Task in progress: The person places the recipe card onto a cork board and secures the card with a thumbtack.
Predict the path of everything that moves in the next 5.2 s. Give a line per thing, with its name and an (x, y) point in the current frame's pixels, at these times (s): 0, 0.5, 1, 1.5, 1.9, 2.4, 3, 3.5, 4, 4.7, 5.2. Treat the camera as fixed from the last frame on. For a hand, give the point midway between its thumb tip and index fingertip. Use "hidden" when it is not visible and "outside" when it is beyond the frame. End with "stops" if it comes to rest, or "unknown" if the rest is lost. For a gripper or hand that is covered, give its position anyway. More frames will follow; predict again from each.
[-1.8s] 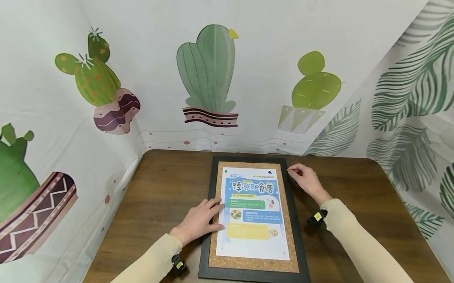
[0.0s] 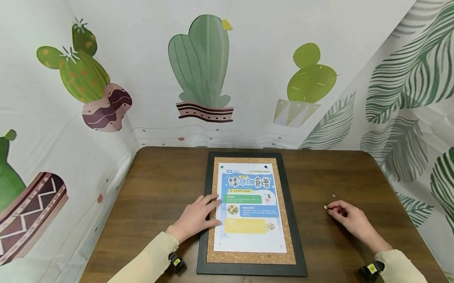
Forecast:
pink thumbtack: (326, 207) (323, 208) (322, 207) (322, 206) (321, 206) (321, 206) (322, 204) (318, 201) (319, 203) (315, 202) (298, 203)
right hand: (330, 212) (327, 212) (327, 211) (325, 209) (325, 209) (325, 208) (325, 203) (321, 203) (322, 203) (318, 202) (301, 204)

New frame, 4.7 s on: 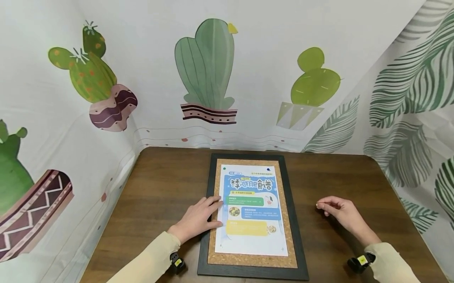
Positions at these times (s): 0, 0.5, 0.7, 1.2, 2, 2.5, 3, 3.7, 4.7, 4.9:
pink thumbtack: (317, 205) (300, 206) (291, 209) (266, 219) (233, 231) (224, 234) (223, 237) (222, 242) stops
right hand: (320, 205) (303, 207) (293, 210) (267, 220) (234, 230) (225, 234) (224, 237) (223, 242) stops

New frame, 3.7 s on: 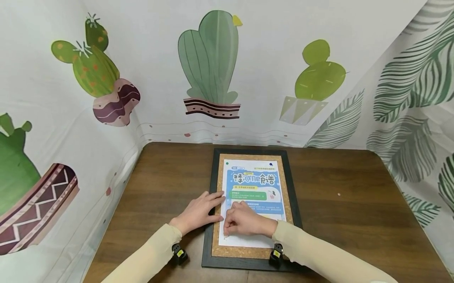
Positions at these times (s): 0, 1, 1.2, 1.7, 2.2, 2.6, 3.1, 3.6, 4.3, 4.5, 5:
right hand: (226, 236) (227, 240) (226, 239) (226, 236) (226, 236) (226, 235) (239, 225) (279, 203) (338, 191) (344, 190) (342, 195)

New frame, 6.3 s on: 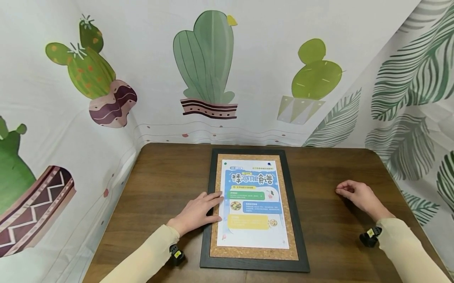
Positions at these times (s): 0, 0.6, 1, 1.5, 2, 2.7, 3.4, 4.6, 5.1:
purple thumbtack: (337, 190) (335, 189) (335, 189) (335, 186) (337, 187) (336, 189) (330, 191) (302, 206) (293, 215)
right hand: (339, 192) (337, 190) (337, 190) (337, 187) (339, 189) (338, 191) (334, 191) (305, 208) (295, 217)

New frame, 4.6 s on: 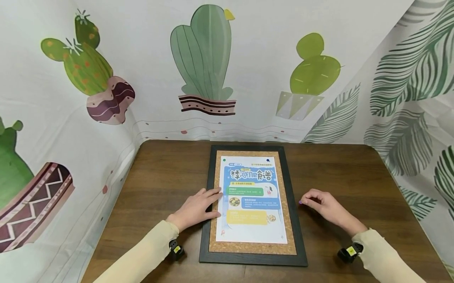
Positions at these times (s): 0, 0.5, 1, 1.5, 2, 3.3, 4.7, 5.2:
purple thumbtack: (300, 202) (291, 211) (285, 218) (280, 230) (281, 238) stops
right hand: (303, 203) (293, 213) (288, 218) (282, 231) (282, 239) stops

